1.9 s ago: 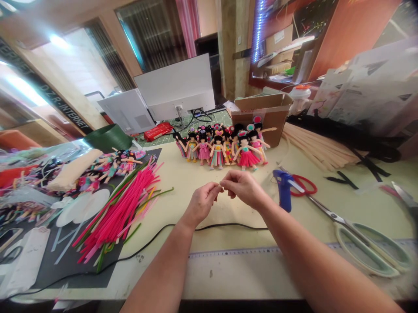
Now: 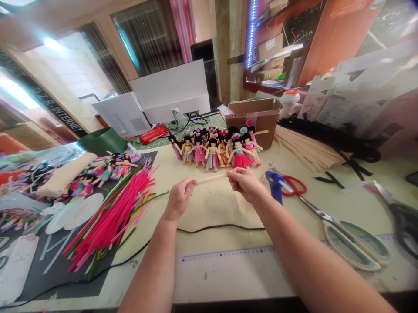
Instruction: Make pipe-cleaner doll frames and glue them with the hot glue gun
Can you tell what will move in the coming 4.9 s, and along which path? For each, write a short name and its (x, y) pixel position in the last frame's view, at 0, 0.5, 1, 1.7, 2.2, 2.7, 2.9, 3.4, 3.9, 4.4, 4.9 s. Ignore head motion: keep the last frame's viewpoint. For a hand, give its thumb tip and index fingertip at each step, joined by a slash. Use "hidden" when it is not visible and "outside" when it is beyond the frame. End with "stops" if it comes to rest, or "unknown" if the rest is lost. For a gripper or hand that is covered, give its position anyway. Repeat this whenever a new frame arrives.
beige pipe cleaner: (211, 180) (206, 179) (210, 181) (212, 185) (210, 185) (212, 185) (211, 186) (209, 179) (215, 186) (217, 190) (216, 191)
right hand: (225, 171)/(233, 177) (225, 173)/(231, 178) (229, 173)/(235, 177) (212, 181)/(217, 188) (212, 184)/(216, 190) (214, 182)/(219, 187) (214, 184)/(218, 188) (223, 176)/(223, 180) (272, 200)/(272, 216) (283, 161)/(276, 161) (305, 134)/(309, 136)

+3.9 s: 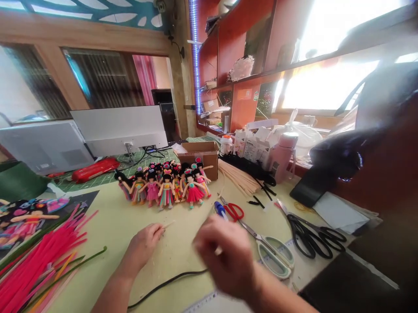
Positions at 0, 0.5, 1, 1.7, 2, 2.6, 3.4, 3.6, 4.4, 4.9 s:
beige pipe cleaner: (167, 226) (169, 231) (168, 232) (148, 213) (123, 207) (153, 220) (159, 225) (155, 222) (122, 225) (129, 235)
beige pipe cleaner: hidden hidden (236, 171) (184, 178) (154, 230) (154, 250) (159, 247) (158, 248) (149, 215) (144, 238)
left hand: (163, 231)/(165, 237) (165, 232)/(166, 239) (165, 233)/(166, 239) (142, 221)/(146, 224) (118, 217)/(124, 214) (152, 223)/(156, 223) (161, 228)/(161, 239) (151, 224)/(153, 233) (133, 221)/(137, 224) (142, 222)/(146, 225)
right hand: (196, 240)/(196, 255) (225, 191)/(220, 192) (233, 170)/(236, 171) (196, 191)/(197, 190) (164, 256)/(160, 264) (159, 224)/(161, 219) (162, 223)/(164, 224) (160, 227)/(165, 231) (157, 235)/(157, 231) (151, 243)/(146, 235)

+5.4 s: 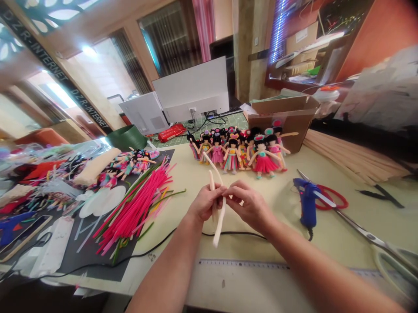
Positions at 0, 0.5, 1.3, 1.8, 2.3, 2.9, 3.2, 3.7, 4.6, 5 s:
beige pipe cleaner: (213, 190) (215, 191) (208, 186) (207, 186) (201, 185) (199, 185) (198, 185) (197, 185) (194, 184) (193, 184)
beige pipe cleaner: (223, 196) (226, 191) (224, 181) (217, 179) (213, 184) (212, 187) stops
left hand: (227, 186)/(224, 192) (228, 187)/(226, 193) (219, 180)/(221, 185) (218, 179)/(222, 184) (208, 175)/(216, 176) (207, 174)/(212, 177) (205, 174)/(208, 180) (203, 173)/(206, 178) (200, 172)/(203, 175) (200, 172)/(203, 176)
right hand: (227, 198)/(223, 198) (229, 196)/(224, 195) (225, 195)/(229, 200) (224, 197)/(231, 204) (221, 203)/(229, 208) (221, 205)/(230, 209) (220, 204)/(226, 206) (219, 203)/(227, 209) (220, 198)/(229, 208) (221, 198)/(230, 208)

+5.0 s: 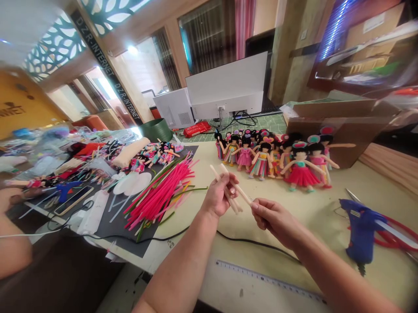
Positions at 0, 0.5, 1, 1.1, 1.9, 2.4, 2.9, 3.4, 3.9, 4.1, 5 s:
beige pipe cleaner: (221, 184) (220, 182) (218, 183) (218, 183) (217, 184) (214, 182) (212, 182) (237, 191) (230, 191) (242, 192) (254, 192)
beige pipe cleaner: (238, 189) (237, 188) (235, 190) (235, 190) (235, 190) (234, 189) (238, 186) (243, 182) (249, 189) (251, 192) (254, 190)
left hand: (230, 173)/(232, 177) (229, 172)/(235, 177) (230, 173)/(233, 179) (230, 173)/(233, 179) (226, 171)/(229, 176) (222, 170)/(226, 173) (221, 169)/(224, 170) (255, 190)/(254, 197) (243, 186)/(238, 189) (251, 197)/(246, 201) (256, 196)/(254, 202)
right hand: (250, 204)/(258, 217) (250, 204)/(258, 217) (246, 209)/(258, 222) (246, 210)/(258, 222) (249, 209)/(257, 218) (248, 211)/(256, 219) (252, 205)/(258, 212) (251, 205)/(258, 213) (263, 205)/(265, 211) (268, 200)/(267, 201) (271, 191)/(267, 195)

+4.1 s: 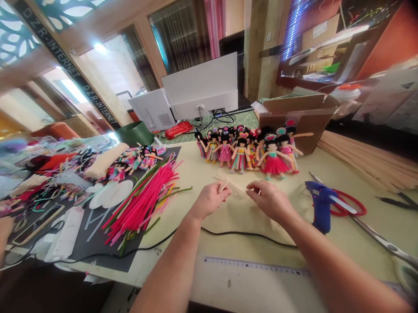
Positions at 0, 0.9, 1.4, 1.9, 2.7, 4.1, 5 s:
beige pipe cleaner: (223, 187) (233, 185) (231, 182) (237, 189) (238, 194) (239, 196) (235, 189)
beige pipe cleaner: (232, 185) (233, 183) (238, 187) (242, 188) (247, 193) (248, 193) (237, 193)
left hand: (231, 191)/(227, 195) (235, 189)/(234, 195) (230, 187)/(230, 192) (235, 193)/(240, 191) (240, 197)/(236, 204) (241, 199)/(238, 207) (233, 191)/(234, 197)
right hand: (247, 191)/(246, 192) (248, 182)/(246, 187) (249, 188)/(248, 192) (247, 200)/(243, 197) (244, 197)/(235, 192) (246, 195)/(240, 196) (243, 190)/(245, 193)

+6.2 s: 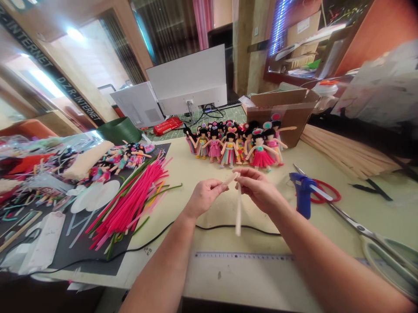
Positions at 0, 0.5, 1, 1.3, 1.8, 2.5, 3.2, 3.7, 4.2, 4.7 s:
beige pipe cleaner: (228, 181) (229, 183) (229, 186) (228, 182) (227, 179) (234, 197) (246, 222) (244, 211) (242, 203) (247, 205)
beige pipe cleaner: (239, 207) (243, 203) (231, 206) (239, 213) (251, 219) (269, 257) (295, 298) (265, 265) (265, 252) (257, 228)
left hand: (227, 186)/(228, 190) (229, 188)/(230, 192) (230, 188)/(230, 194) (229, 186)/(233, 190) (232, 185)/(231, 195) (235, 207)/(234, 218) (247, 234)/(243, 241) (241, 215)/(234, 225) (236, 210)/(235, 208) (243, 218)/(246, 210)
right hand: (237, 177)/(235, 173) (240, 174)/(238, 167) (233, 181)/(232, 173) (233, 185)/(225, 178) (232, 186)/(241, 186) (240, 210)/(255, 190) (249, 250)/(240, 231) (237, 224)/(234, 223) (237, 222)/(237, 220) (247, 221)/(242, 224)

